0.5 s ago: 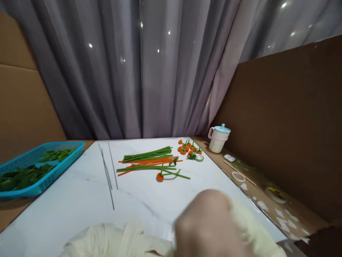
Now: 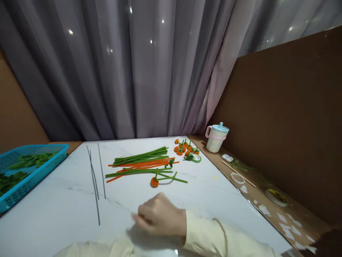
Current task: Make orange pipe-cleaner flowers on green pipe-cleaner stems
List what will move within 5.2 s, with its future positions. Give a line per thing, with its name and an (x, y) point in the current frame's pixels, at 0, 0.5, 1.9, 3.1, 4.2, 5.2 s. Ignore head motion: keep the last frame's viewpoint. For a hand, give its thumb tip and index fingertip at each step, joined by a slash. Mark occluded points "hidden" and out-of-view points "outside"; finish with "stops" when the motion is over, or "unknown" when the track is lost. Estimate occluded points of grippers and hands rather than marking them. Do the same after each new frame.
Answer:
orange pipe-cleaner flower with long green stem: (155, 182) (155, 182) (142, 204) (141, 199) (140, 188) (138, 189)
right hand: (136, 216)/(144, 220) (161, 181)/(160, 186) (149, 205)/(146, 201) (149, 201)/(141, 196) (142, 194)/(136, 183) (144, 192)/(136, 191)

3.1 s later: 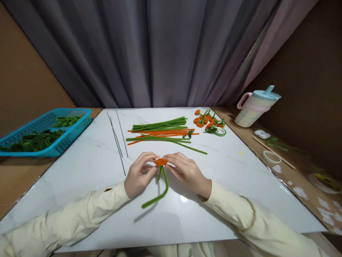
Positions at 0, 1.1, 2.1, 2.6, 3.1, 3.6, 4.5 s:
orange pipe-cleaner flower with long green stem: (161, 163) (160, 154) (159, 155) (158, 158) (159, 160) stops
left hand: (158, 167)/(160, 160) (158, 150)/(157, 161) (159, 150)/(162, 158) (157, 150)/(156, 162) (159, 159)/(163, 157) (163, 163)/(161, 160) (163, 164)/(164, 162)
right hand: (169, 166)/(162, 161) (163, 160)/(157, 149) (165, 157)/(158, 156) (164, 158)/(159, 159) (159, 163)/(160, 162) (159, 164)/(160, 165) (159, 170)/(163, 166)

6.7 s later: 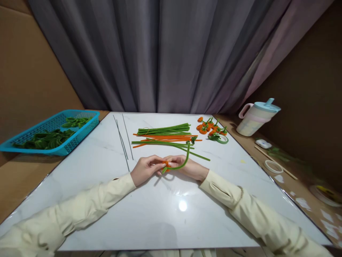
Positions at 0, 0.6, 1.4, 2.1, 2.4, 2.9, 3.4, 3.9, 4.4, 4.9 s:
orange pipe-cleaner flower with long green stem: (166, 166) (166, 166) (166, 164) (167, 168) (167, 168) (168, 168) (169, 167) (166, 162) (168, 172) (170, 174)
left hand: (165, 165)/(166, 162) (167, 163)/(169, 159) (167, 167)/(166, 161) (168, 167)/(167, 165) (168, 167)/(167, 165) (169, 168)/(168, 165) (169, 166)/(172, 164) (166, 164)/(169, 158) (163, 176)/(173, 169) (166, 177)/(175, 170)
right hand: (169, 165)/(166, 166) (169, 162)/(167, 161) (181, 153)/(183, 147) (174, 167)/(170, 169) (172, 166)/(170, 169) (173, 164)/(174, 168) (174, 164)/(173, 170) (181, 158)/(177, 157) (172, 170)/(174, 182) (171, 173)/(175, 183)

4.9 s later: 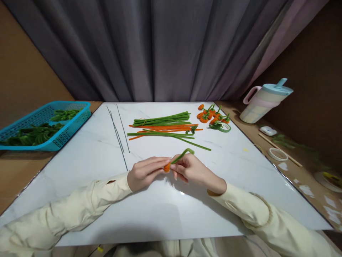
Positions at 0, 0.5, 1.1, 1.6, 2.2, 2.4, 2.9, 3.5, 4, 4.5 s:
orange pipe-cleaner flower with long green stem: (168, 167) (167, 163) (167, 161) (167, 160) (168, 166) (167, 169) (170, 161) (168, 169) (170, 162) (167, 164)
left hand: (164, 171)/(174, 163) (164, 168)/(171, 160) (167, 163)/(169, 159) (166, 165)/(169, 156) (172, 163)/(173, 167) (171, 165)/(174, 169) (172, 169)/(174, 158) (172, 164)/(172, 175) (170, 160)/(167, 160) (167, 159)/(164, 159)
right hand: (170, 165)/(174, 176) (173, 164)/(173, 168) (176, 163)/(175, 167) (172, 162)/(172, 168) (177, 170)/(173, 172) (184, 173)/(173, 175) (177, 165)/(177, 167) (178, 173)/(175, 173) (176, 158)/(176, 153) (168, 172)/(164, 160)

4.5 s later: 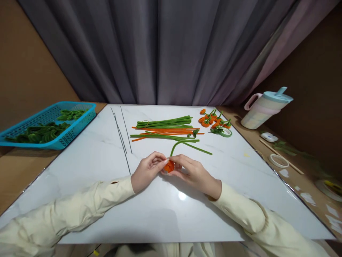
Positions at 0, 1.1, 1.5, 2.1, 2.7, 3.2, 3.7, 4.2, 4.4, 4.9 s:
left hand: (169, 161)/(166, 161) (172, 166)/(171, 162) (170, 161)/(175, 167) (171, 164)/(171, 168) (171, 165)/(172, 162) (173, 167)/(172, 164) (173, 169)/(172, 166) (171, 166)/(172, 162) (172, 166)/(172, 163) (173, 168)/(172, 165)
right hand: (170, 174)/(166, 161) (173, 165)/(168, 168) (175, 166)/(172, 166) (172, 169)/(171, 170) (174, 167)/(170, 166) (175, 167)/(171, 169) (174, 170)/(171, 171) (174, 166)/(171, 165) (174, 167)/(171, 167) (176, 169)/(172, 171)

